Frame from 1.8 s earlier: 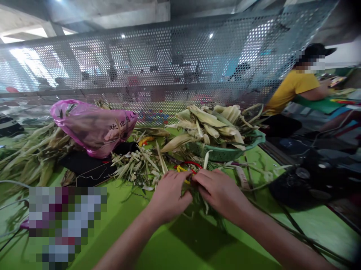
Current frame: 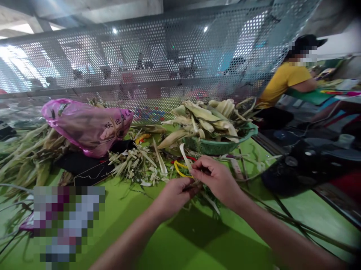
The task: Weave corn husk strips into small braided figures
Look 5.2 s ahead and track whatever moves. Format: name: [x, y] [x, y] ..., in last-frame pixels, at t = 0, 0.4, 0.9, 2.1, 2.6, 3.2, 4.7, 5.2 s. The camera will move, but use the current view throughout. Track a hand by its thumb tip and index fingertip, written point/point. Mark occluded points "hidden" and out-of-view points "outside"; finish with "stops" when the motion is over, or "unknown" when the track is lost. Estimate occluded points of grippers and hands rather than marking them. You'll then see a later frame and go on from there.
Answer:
braided pale corn husk strips: [195, 179] [184, 168] [177, 165] [189, 178] [187, 171] [183, 167] [187, 172] [189, 173]
left hand: [200, 189]/[200, 195] [187, 169]/[182, 177] [179, 162]/[177, 171] [195, 186]/[196, 189] [188, 173]/[191, 176] [183, 169]/[183, 167] [187, 169]/[187, 178] [190, 173]/[189, 181]
right hand: [191, 169]/[194, 173] [191, 170]/[196, 177] [198, 165]/[207, 177] [190, 173]/[191, 176] [194, 166]/[191, 162] [188, 175]/[190, 178] [194, 168]/[194, 171] [195, 164]/[197, 173]

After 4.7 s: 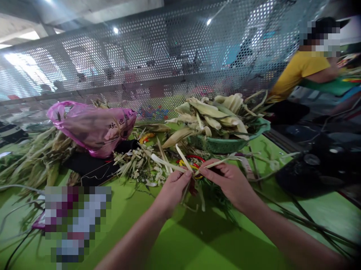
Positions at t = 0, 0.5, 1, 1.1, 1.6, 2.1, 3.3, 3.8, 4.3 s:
braided pale corn husk strips: [193, 173] [195, 174] [198, 179] [199, 179] [187, 169] [187, 170] [195, 174] [189, 180] [195, 180]
left hand: [194, 170]/[194, 179] [197, 174]/[196, 182] [201, 180]/[199, 188] [202, 181]/[199, 189] [189, 169]/[192, 172] [185, 166]/[187, 171] [196, 173]/[194, 178] unknown
right hand: [201, 168]/[201, 172] [201, 164]/[204, 173] [197, 173]/[198, 174] [198, 171]/[199, 173] [199, 166]/[201, 165] [194, 174]/[197, 179] [199, 167]/[200, 170] [188, 192]/[180, 191] [193, 192]/[187, 186]

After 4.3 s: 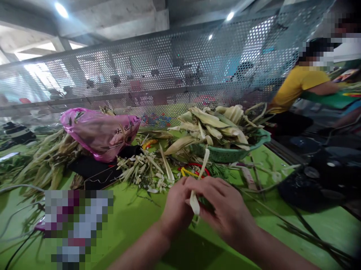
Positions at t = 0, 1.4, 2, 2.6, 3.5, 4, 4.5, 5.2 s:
braided pale corn husk strips: [196, 187] [193, 180] [189, 178] [189, 180] [195, 182] [196, 187] stops
left hand: [200, 193]/[195, 196] [198, 181]/[196, 184] [192, 175]/[189, 180] [193, 186]/[191, 189] [199, 186]/[203, 189] [201, 194]/[200, 197] [195, 195]/[195, 196] [195, 197]/[192, 199]
right hand: [195, 199]/[188, 193] [201, 183]/[196, 182] [199, 183]/[200, 184] [200, 188]/[194, 186] [200, 178]/[202, 176] [204, 182]/[201, 179] [202, 185]/[203, 191] [200, 185]/[202, 192]

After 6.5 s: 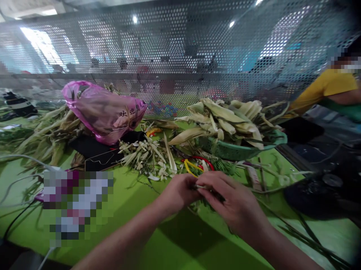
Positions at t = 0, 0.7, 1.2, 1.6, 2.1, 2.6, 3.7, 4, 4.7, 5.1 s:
braided pale corn husk strips: [197, 187] [195, 171] [189, 166] [192, 167] [192, 165] [195, 164] [193, 167] [197, 172] [207, 186] [215, 197]
left hand: [207, 195]/[203, 194] [204, 171]/[200, 177] [190, 160]/[196, 165] [192, 163]/[196, 167] [198, 168]/[202, 167] [199, 167]/[200, 168] [192, 160]/[188, 169] [200, 164]/[196, 175] [210, 185]/[216, 192] [221, 203]/[216, 210]
right hand: [205, 187]/[198, 185] [210, 178]/[206, 174] [195, 186]/[191, 185] [189, 184]/[192, 182] [194, 181]/[196, 180] [199, 183]/[199, 187] [211, 169]/[215, 177] [206, 171]/[201, 169] [211, 170]/[209, 157] [206, 175]/[209, 177]

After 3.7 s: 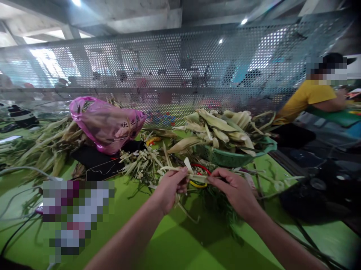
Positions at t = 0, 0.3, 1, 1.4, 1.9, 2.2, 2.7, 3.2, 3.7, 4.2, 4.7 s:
braided pale corn husk strips: [191, 175] [195, 179] [205, 192] [213, 203] [203, 185] [202, 185] [197, 179] [197, 178] [197, 177] [195, 177] [204, 178]
left hand: [190, 168]/[187, 176] [197, 171]/[195, 182] [207, 191]/[213, 198] [219, 209]/[215, 216] [204, 181]/[205, 192] [204, 181]/[206, 190] [197, 176]/[198, 180] [198, 176]/[201, 178] [197, 174]/[202, 174] [196, 172]/[199, 175] [210, 186]/[208, 181]
right hand: [208, 176]/[212, 184] [203, 178]/[199, 176] [208, 177]/[206, 164] [204, 182]/[206, 184] [208, 177]/[209, 176] [209, 174]/[209, 171] [203, 182]/[206, 189] [212, 177]/[211, 174] [201, 185]/[202, 190] [201, 184]/[200, 184] [210, 175]/[209, 176]

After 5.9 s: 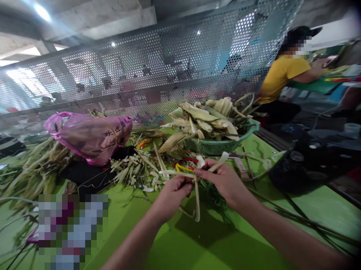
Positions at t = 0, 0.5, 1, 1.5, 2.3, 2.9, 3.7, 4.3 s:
braided pale corn husk strips: [195, 176] [192, 178] [187, 172] [193, 175] [193, 175] [184, 173] [183, 173] [189, 175]
left hand: [198, 185]/[202, 183] [194, 180]/[195, 182] [188, 173]/[182, 171] [170, 165]/[174, 164] [191, 180]/[192, 183] [187, 176]/[187, 179] [185, 178]/[185, 180] [193, 176]/[190, 181]
right hand: [194, 169]/[201, 175] [191, 173]/[196, 178] [191, 168]/[191, 168] [192, 175]/[194, 172] [191, 174]/[192, 174] [190, 177]/[193, 179] [192, 178]/[191, 179] [192, 171]/[190, 171]

